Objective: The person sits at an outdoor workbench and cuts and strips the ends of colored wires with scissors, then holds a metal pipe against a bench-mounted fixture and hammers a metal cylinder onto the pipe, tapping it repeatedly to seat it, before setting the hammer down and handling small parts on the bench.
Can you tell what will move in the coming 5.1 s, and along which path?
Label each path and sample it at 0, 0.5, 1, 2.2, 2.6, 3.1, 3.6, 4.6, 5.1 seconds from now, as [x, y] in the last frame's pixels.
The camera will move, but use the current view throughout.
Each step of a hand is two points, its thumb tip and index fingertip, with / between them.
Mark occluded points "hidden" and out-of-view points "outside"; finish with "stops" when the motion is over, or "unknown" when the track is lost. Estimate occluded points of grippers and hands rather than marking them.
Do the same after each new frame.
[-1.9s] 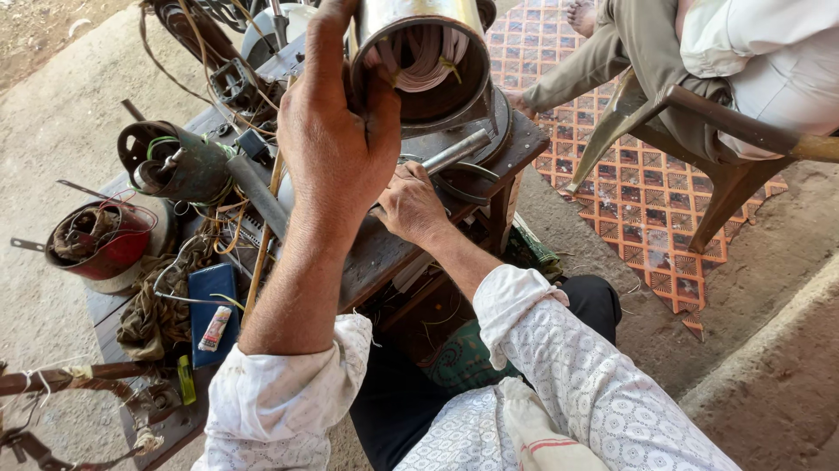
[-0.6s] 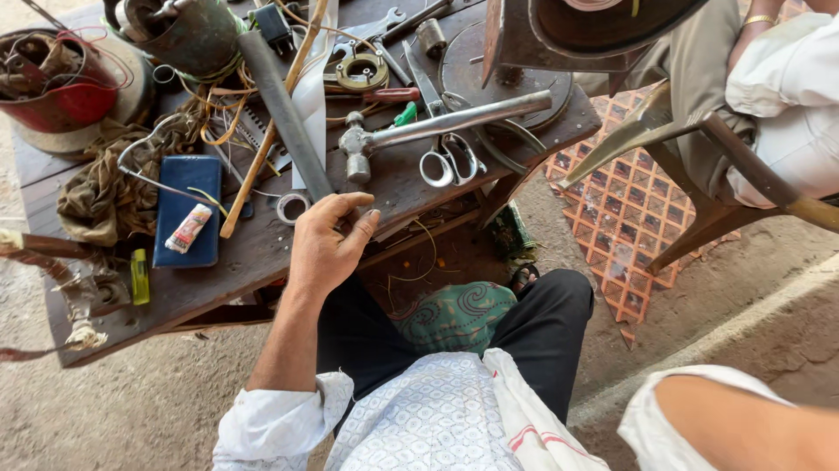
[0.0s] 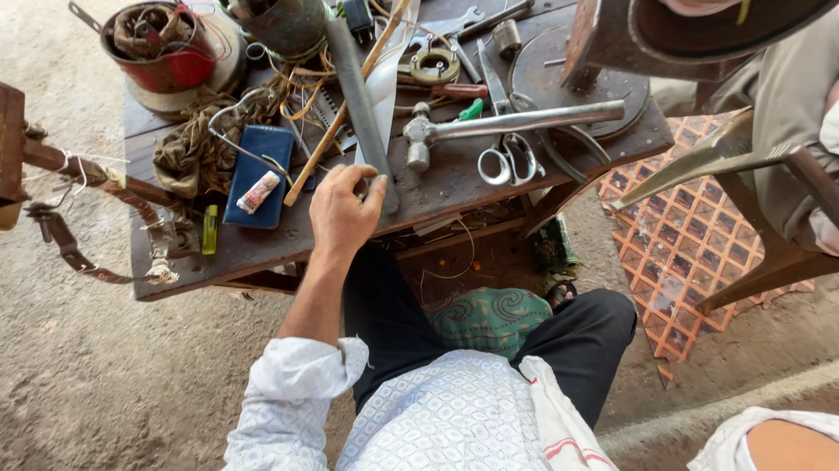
green-handled screwdriver with bent tip: [469, 111] [469, 111] hidden hidden hidden hidden [445, 16] [637, 169] [678, 177]
left hand: [385, 179]/[377, 175] [471, 109]/[457, 98] [489, 98]/[480, 97] [491, 119]/[492, 104] [479, 111]/[488, 102] [478, 94]/[483, 85] [465, 1]/outside [571, 183]/[576, 135] unknown

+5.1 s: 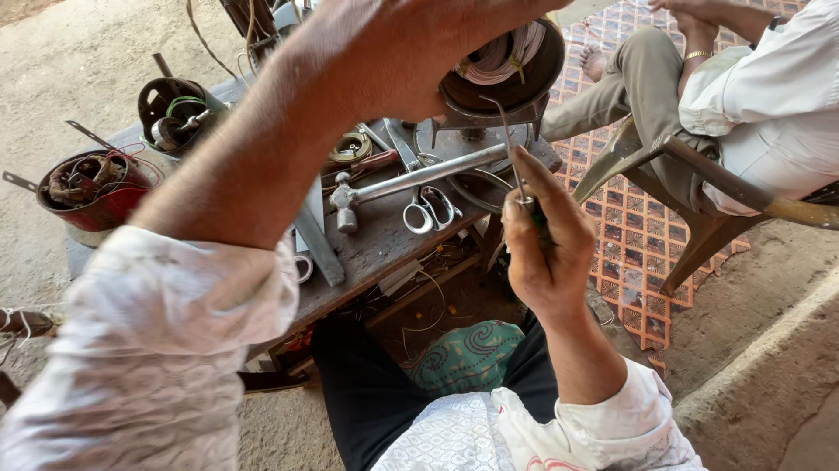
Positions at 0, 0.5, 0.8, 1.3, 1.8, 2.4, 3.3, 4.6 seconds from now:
green-handled screwdriver with bent tip: [523, 196] [556, 169] [553, 156] [556, 156] [544, 145] [523, 119] [580, 166] [584, 258]
right hand: [519, 206]/[521, 155] [537, 192]/[546, 153] [549, 176]/[552, 144] [549, 166]/[547, 137] [542, 165]/[540, 129] [516, 169]/[520, 121] [549, 173]/[553, 133] [524, 249]/[534, 214]

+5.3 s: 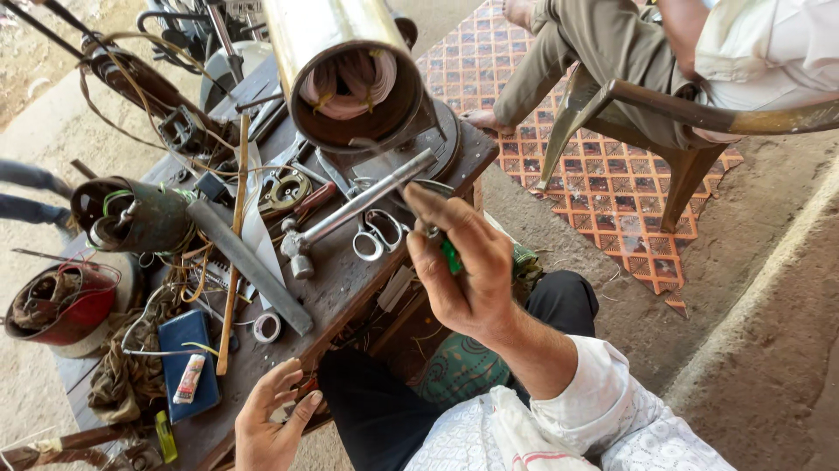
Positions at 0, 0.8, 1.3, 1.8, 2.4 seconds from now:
green-handled screwdriver with bent tip: [439, 238] [418, 171] [383, 279] [230, 254] [239, 315]
left hand: [317, 394]/[294, 361] [371, 371]/[353, 338] [407, 403]/[392, 371] [407, 416]/[394, 382] [428, 400]/[417, 368]
right hand: [411, 234]/[410, 191] [378, 167]/[376, 115] [396, 279]/[386, 258] [319, 255]/[307, 227] [380, 125]/[377, 87]

